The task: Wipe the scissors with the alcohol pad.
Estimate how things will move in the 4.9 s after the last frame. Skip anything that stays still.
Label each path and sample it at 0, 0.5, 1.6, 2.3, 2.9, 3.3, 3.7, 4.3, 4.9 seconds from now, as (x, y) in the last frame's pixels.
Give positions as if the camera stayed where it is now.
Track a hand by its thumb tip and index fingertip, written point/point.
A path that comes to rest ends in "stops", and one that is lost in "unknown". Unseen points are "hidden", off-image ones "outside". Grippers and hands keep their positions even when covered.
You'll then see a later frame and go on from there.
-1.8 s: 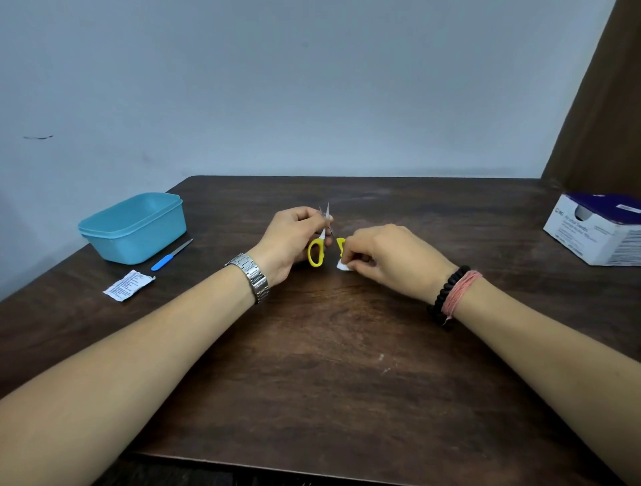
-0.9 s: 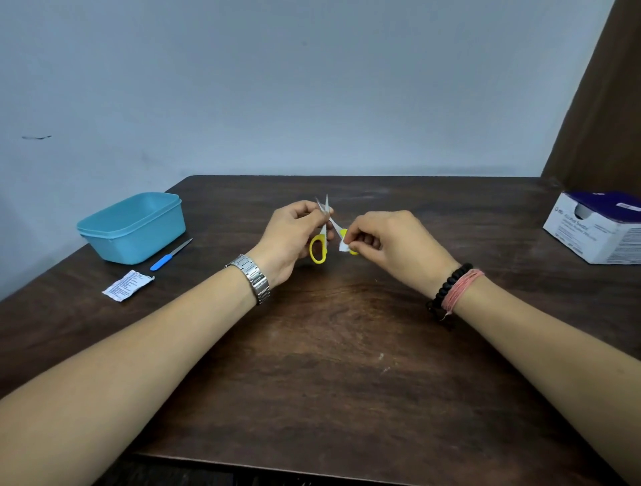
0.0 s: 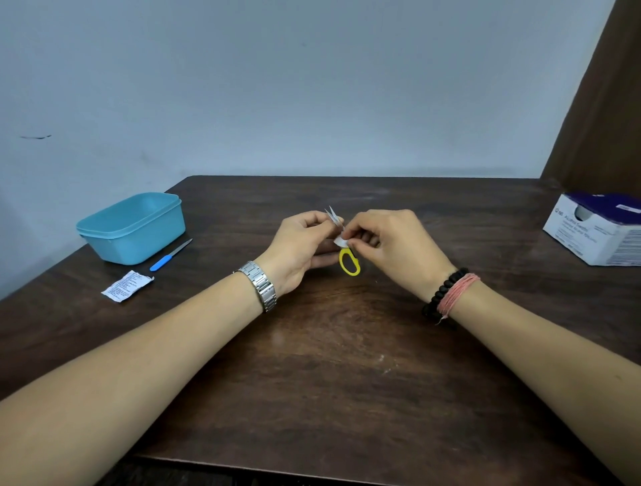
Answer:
yellow-handled scissors: (343, 243) (332, 228) (341, 243) (334, 236) (335, 228) (335, 232) (342, 234) (341, 235) (347, 239)
white alcohol pad: (340, 243) (331, 254) (342, 247) (335, 254) (356, 233) (346, 240) (353, 231) stops
left hand: (338, 223)/(342, 226) (329, 212)/(327, 219) (336, 220)/(338, 226) (331, 214)/(332, 217) (333, 209)/(325, 216) (333, 210)/(333, 213) (339, 214)/(344, 216) (339, 213)/(345, 215) (345, 218)/(349, 220)
right hand: (351, 242)/(344, 239) (341, 258)/(332, 257) (350, 243)/(345, 242) (343, 249)/(338, 249) (363, 232)/(357, 231) (353, 239)/(347, 238) (361, 231)/(356, 230) stops

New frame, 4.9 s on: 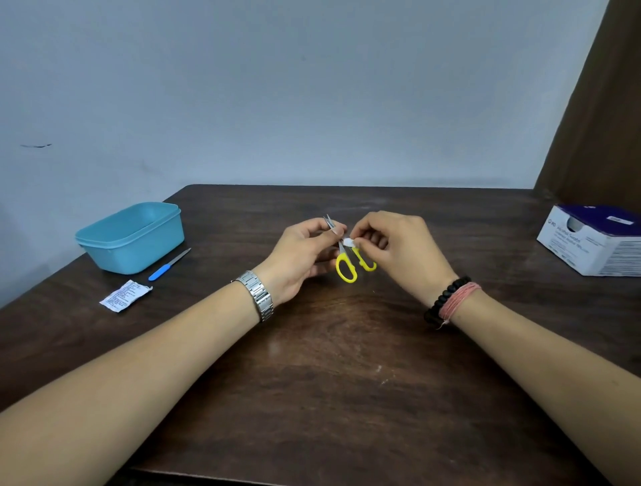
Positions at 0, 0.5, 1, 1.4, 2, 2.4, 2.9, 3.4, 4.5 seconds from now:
yellow-handled scissors: (345, 250) (338, 244) (339, 244) (329, 237) (332, 240) (329, 237) (340, 249) (357, 252) (358, 253)
white alcohol pad: (348, 243) (355, 243) (340, 249) (345, 256) (347, 253) (336, 262) (345, 256) (349, 246) (360, 239)
left hand: (343, 229)/(347, 231) (336, 225)/(340, 226) (337, 225)/(340, 230) (324, 218)/(327, 220) (330, 221)/(332, 223) (325, 219)/(330, 221) (335, 227)/(347, 222) (348, 259)/(356, 237) (341, 254)/(350, 238)
right hand: (358, 241)/(354, 241) (363, 240)/(359, 240) (348, 247)/(343, 245) (354, 253)/(349, 253) (356, 252)/(351, 251) (345, 258)/(340, 260) (351, 249)/(349, 251) (358, 244)/(355, 244) (367, 240)/(362, 237)

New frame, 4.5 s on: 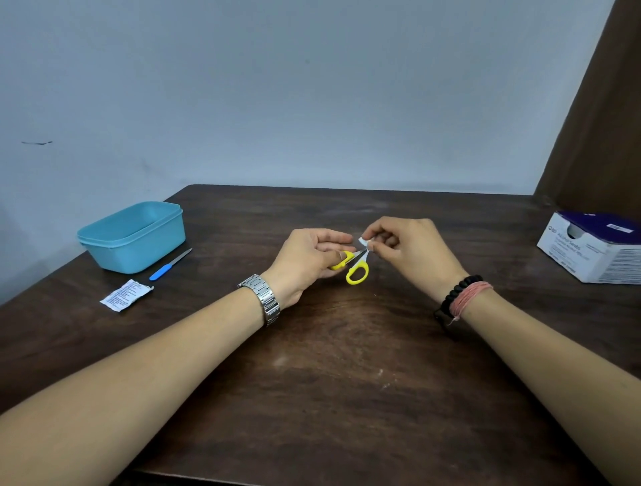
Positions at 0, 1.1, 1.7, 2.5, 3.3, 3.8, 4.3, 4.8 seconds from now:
yellow-handled scissors: (361, 257) (359, 244) (360, 237) (366, 240) (374, 243) stops
white alcohol pad: (363, 243) (389, 224) (376, 219) (383, 217) (387, 215) (383, 216) (380, 223) (386, 213)
left hand: (344, 258)/(352, 242) (339, 246)/(347, 233) (340, 238)/(349, 228) (341, 236)/(356, 229) (363, 248)/(365, 240) stops
right hand: (369, 244)/(365, 241) (391, 228)/(390, 222) (378, 232)/(368, 219) (380, 218)/(372, 219) (382, 216)/(373, 217) (379, 217)/(370, 218) (375, 222)/(368, 222) (380, 215)/(373, 217)

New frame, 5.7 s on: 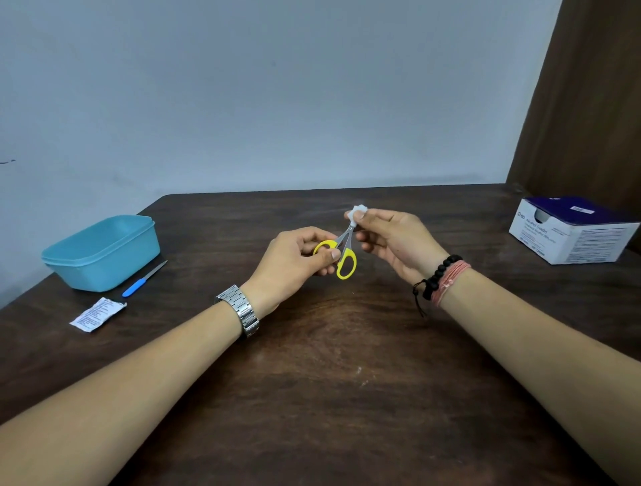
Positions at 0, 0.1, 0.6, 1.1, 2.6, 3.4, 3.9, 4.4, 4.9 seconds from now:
yellow-handled scissors: (345, 243) (343, 246) (346, 242) (343, 243) (322, 257) (331, 249) (319, 245) (323, 255) (318, 244)
white alcohol pad: (358, 213) (351, 224) (358, 213) (356, 215) (336, 241) (331, 237) (324, 247) (317, 251) (321, 246)
left hand: (337, 252)/(338, 244) (337, 255)/(337, 246) (338, 254)/(338, 245) (336, 253)/(338, 245) (317, 235)/(328, 226) (317, 229)/(325, 224) (306, 224)/(312, 220) (315, 226)/(315, 232) (308, 224)/(307, 227)
right hand: (353, 215)/(345, 216) (345, 226)/(339, 227) (354, 214)/(346, 216) (352, 217)/(344, 218) (329, 249)/(331, 248) (329, 236)/(332, 233) (326, 247)/(324, 246) (324, 247)/(318, 246) (328, 244)/(323, 243)

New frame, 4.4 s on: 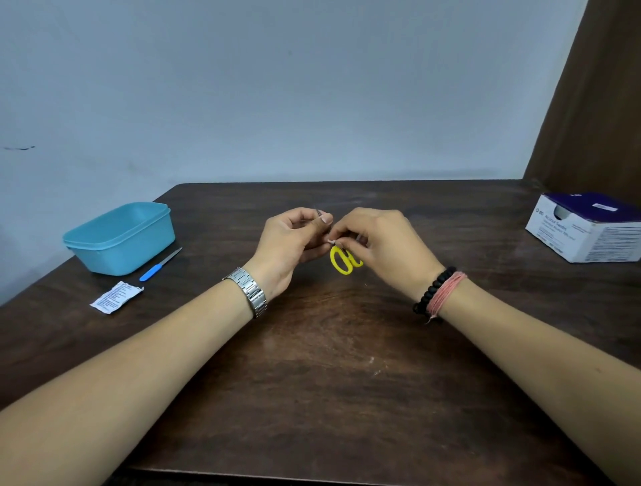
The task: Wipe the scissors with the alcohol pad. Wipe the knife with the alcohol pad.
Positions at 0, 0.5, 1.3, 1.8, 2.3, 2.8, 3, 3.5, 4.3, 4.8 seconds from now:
yellow-handled scissors: (337, 246) (332, 236) (327, 235) (334, 237) (332, 238) (310, 223) (273, 209) (105, 206) hidden hidden
white alcohol pad: (332, 243) (335, 238) (328, 255) (355, 241) (352, 244) (349, 241) (343, 247) (329, 259) stops
small blue-handled knife: (160, 265) (160, 265) (160, 265) (160, 265) (160, 265) (160, 265) (160, 265) (160, 265) (160, 265) (185, 257)
left hand: (329, 217)/(329, 223) (323, 215)/(322, 218) (319, 220)/(321, 221) (320, 216)/(320, 218) (320, 217)/(320, 218) (297, 200)/(299, 203) (261, 187)/(262, 188) (109, 177)/(120, 183) (167, 213)/(169, 209) (164, 252)/(166, 248)
right hand: (339, 239)/(332, 237) (342, 236)/(337, 235) (335, 255)/(331, 253) (358, 234)/(353, 233) (353, 238)/(350, 237) (351, 235)/(345, 233) (346, 242)/(334, 240) (331, 257)/(327, 260) (325, 262)/(324, 265) (330, 262)/(321, 262)

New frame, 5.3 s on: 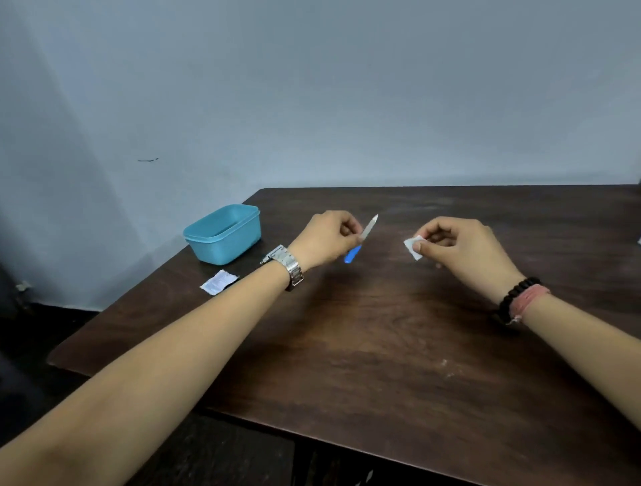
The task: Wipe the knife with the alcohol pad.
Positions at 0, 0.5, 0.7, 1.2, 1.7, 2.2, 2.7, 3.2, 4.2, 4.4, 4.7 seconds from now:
white alcohol pad: (414, 246) (439, 234) (435, 235) (429, 238) (430, 240) (433, 240) (432, 234) (429, 234) (430, 236) (431, 246) (431, 236)
small blue-handled knife: (361, 240) (427, 224) (421, 224) (424, 227) (424, 229) (424, 228) (427, 228) (426, 228) (427, 228) (421, 223) (428, 228)
left hand: (358, 237)/(359, 236) (424, 226)/(422, 226) (419, 225)/(419, 224) (424, 227)/(423, 227) (423, 220)/(419, 223) (422, 219)/(419, 220) (424, 220)/(422, 221) (424, 219)/(422, 222) (425, 219)/(422, 221) (419, 212)/(415, 216) (427, 220)/(423, 223)
right hand: (413, 243)/(417, 245) (436, 234)/(439, 233) (444, 232)/(431, 232) (428, 238)/(428, 235) (427, 236)/(421, 239) (431, 235)/(424, 239) (429, 233)/(424, 238) (427, 233)/(424, 237) (427, 235)/(424, 237) (425, 240)/(423, 244) (427, 234)/(424, 236)

